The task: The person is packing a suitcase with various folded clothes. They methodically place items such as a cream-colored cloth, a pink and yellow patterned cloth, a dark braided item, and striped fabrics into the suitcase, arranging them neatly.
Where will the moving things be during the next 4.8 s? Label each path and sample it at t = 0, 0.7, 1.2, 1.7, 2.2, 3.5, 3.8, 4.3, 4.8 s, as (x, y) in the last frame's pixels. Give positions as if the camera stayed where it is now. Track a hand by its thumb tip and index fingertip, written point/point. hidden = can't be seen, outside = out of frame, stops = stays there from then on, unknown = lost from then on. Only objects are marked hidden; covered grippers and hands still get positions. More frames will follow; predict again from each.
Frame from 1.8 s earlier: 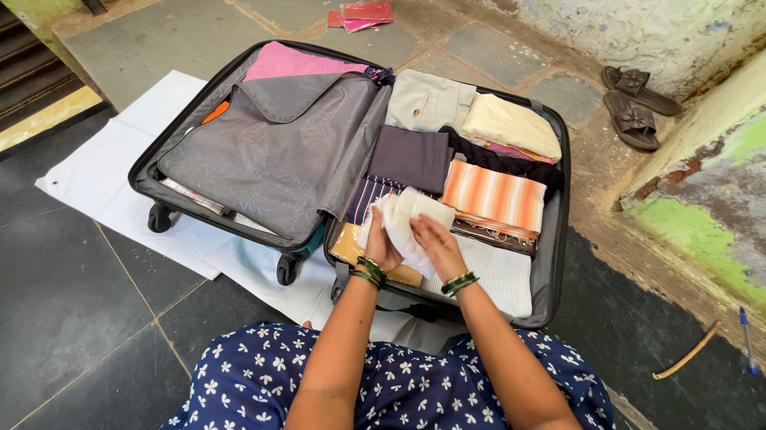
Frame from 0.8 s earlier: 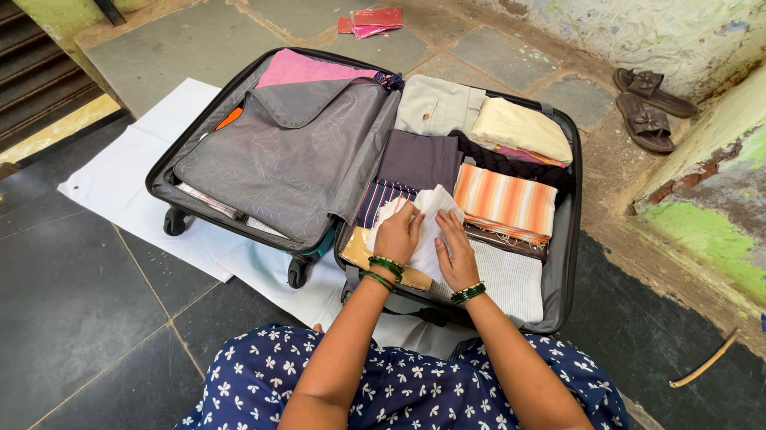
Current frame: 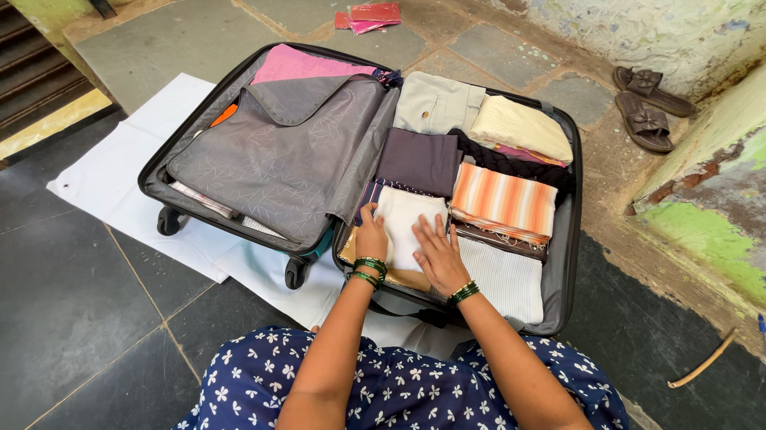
white cloth with orange-striped border: (407, 227) (406, 232) (409, 231) (409, 236) (410, 236) (485, 253) (479, 255) (484, 254) (439, 208)
left hand: (381, 219)/(376, 205) (420, 234)/(403, 205) (419, 235)/(403, 206) (417, 235)/(400, 206) (417, 234)/(403, 205) (487, 260)/(475, 228) (486, 268)/(472, 236) (475, 260)/(463, 231) (370, 240)/(351, 206)
right hand: (417, 251)/(416, 223) (423, 241)/(432, 213) (425, 235)/(438, 211) (428, 233)/(439, 226) (417, 241)/(427, 226) (499, 264)/(499, 255) (496, 261)/(498, 257) (495, 255)/(497, 248) (439, 253)/(440, 229)

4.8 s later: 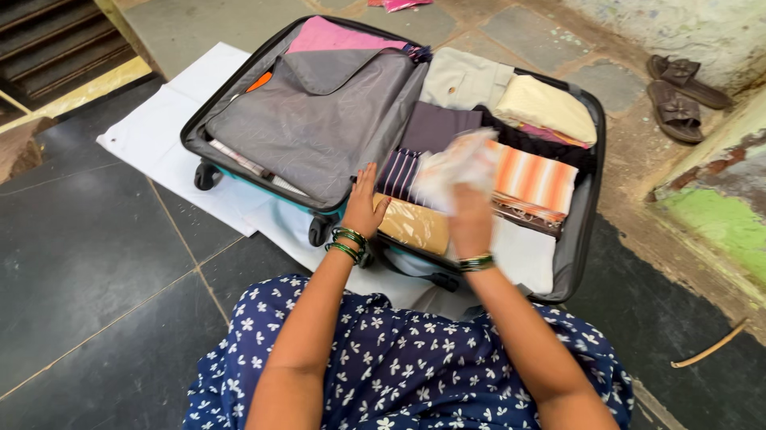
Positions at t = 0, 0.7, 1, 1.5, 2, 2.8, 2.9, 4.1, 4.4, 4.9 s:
white cloth with orange-striped border: (456, 171) (417, 202) (416, 206) (421, 207) (424, 200) (409, 205) (410, 203) (402, 206) stops
navy striped folded cloth: (399, 174) (399, 174) (399, 174) (399, 174) (399, 174) (399, 174) (399, 174) (399, 174) (399, 174) (412, 161)
left hand: (388, 199)/(373, 164) (400, 214)/(403, 200) (397, 208)/(399, 193) (417, 232)/(418, 208) (399, 186)/(403, 188) (381, 213)/(393, 184) (381, 211)/(392, 184) (437, 207)/(421, 172) (433, 219)/(415, 185) (434, 218)/(410, 185)
right hand: (453, 215)/(456, 190) (402, 242)/(412, 210) (418, 252)/(418, 223) (435, 216)/(435, 208) (465, 202)/(443, 190) (420, 215)/(447, 192) (423, 209)/(450, 183) (454, 214)/(441, 180) (450, 215)/(432, 177) (440, 181)/(425, 163)

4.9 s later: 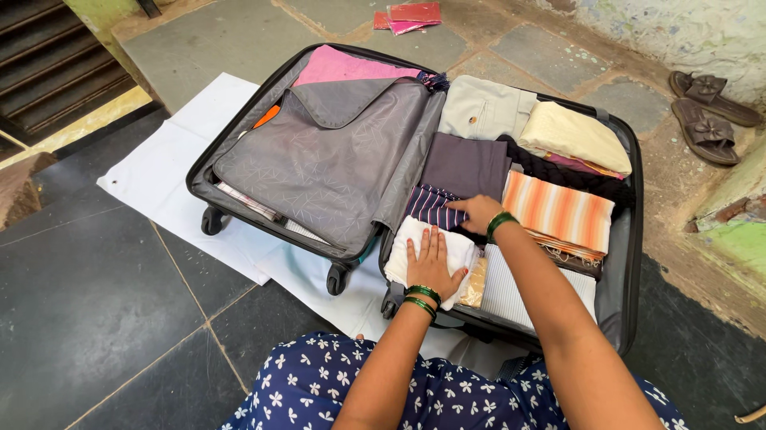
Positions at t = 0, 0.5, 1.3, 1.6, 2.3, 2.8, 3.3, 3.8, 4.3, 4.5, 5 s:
white cloth with orange-striped border: (430, 259) (427, 263) (429, 257) (430, 259) (432, 258) (432, 257) (431, 253) (517, 244) (526, 269) (520, 274) (503, 277)
navy striped folded cloth: (438, 208) (439, 216) (450, 218) (450, 218) (453, 211) (541, 261) (608, 295) stops
left hand: (464, 268)/(436, 232) (464, 266)/(436, 235) (442, 283)/(417, 244) (451, 289)/(417, 245) (452, 297)/(424, 241) (452, 296)/(425, 241) (453, 291)/(418, 235) (462, 255)/(446, 224) (495, 259)/(501, 261) (478, 244)/(486, 244) (425, 262)/(429, 249)
right hand: (466, 225)/(450, 205) (453, 248)/(449, 214) (445, 280)/(443, 254) (459, 275)/(461, 254) (486, 226)/(486, 201) (556, 274)/(556, 259) (442, 256)/(459, 257) (528, 252)/(542, 236) (517, 288)/(525, 263) (533, 279)/(525, 273) (567, 281)/(560, 269)

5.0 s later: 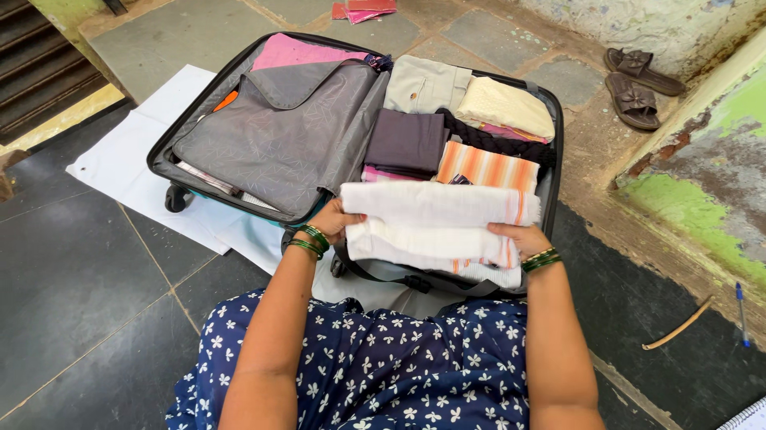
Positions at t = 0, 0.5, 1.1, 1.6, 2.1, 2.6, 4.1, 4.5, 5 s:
white cloth with orange-striped border: (437, 227) (420, 234) (415, 229) (411, 231) (415, 231) (415, 231) (441, 216) (422, 210) (402, 204)
left hand: (367, 218)/(371, 207) (361, 218)/(366, 219) (343, 202)/(351, 182) (378, 232)/(396, 210) (393, 236)/(396, 213) (394, 236)/(392, 210) (369, 182)/(381, 177) (362, 170)/(362, 152) (351, 180)/(347, 154)
right hand: (491, 225)/(487, 217) (491, 239)/(478, 216) (421, 232)/(406, 215) (438, 246)/(425, 229) (397, 242)/(408, 214) (424, 234)/(432, 213) (490, 222)/(466, 214) (472, 240)/(457, 229) (437, 225)/(441, 214)

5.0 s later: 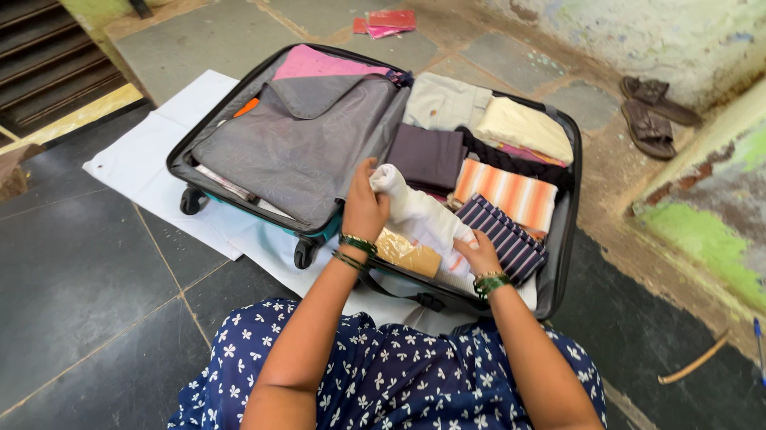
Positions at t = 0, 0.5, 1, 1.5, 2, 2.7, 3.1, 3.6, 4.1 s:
white cloth with orange-striped border: (423, 219) (403, 229) (405, 230) (410, 232) (441, 228) (418, 235) (420, 244) (393, 223) (382, 218)
left hand: (376, 192)/(374, 166) (362, 212)/(359, 205) (372, 218)/(368, 207) (391, 226)/(365, 186) (401, 231)/(382, 195) (418, 247)/(409, 204) (421, 253)/(412, 210) (387, 227)/(377, 210) (360, 202)/(356, 201)
right hand: (454, 241)/(459, 230) (452, 249)/(447, 243) (445, 213)/(421, 202) (431, 231)/(408, 220) (446, 224)/(442, 218) (419, 229)/(430, 223) (425, 227)/(429, 221) (385, 258)/(397, 222) (383, 260)/(397, 232)

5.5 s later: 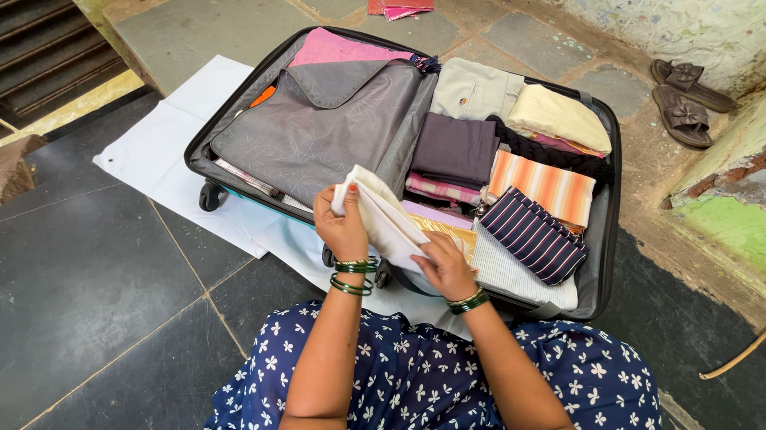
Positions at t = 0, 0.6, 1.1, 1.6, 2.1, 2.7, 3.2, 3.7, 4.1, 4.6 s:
white cloth with orange-striped border: (385, 222) (446, 255) (463, 258) (422, 221) (416, 231) (442, 204) (446, 189) (438, 193) stops
left hand: (352, 185)/(347, 196) (419, 211)/(427, 200) (463, 259)/(441, 219) (428, 222)/(366, 197) (430, 227)/(372, 198) (419, 195)/(393, 164) (430, 191)/(428, 174) (433, 201)/(431, 180) (430, 204)/(430, 182) (429, 209)/(422, 187)
right hand: (412, 256)/(421, 248) (467, 229)/(480, 209) (464, 227)/(491, 198) (432, 244)/(453, 206) (439, 233)/(430, 231) (460, 212)/(453, 207) (461, 191)/(460, 179) (445, 191)/(450, 175) (433, 203)/(451, 184) (435, 212)/(438, 192)

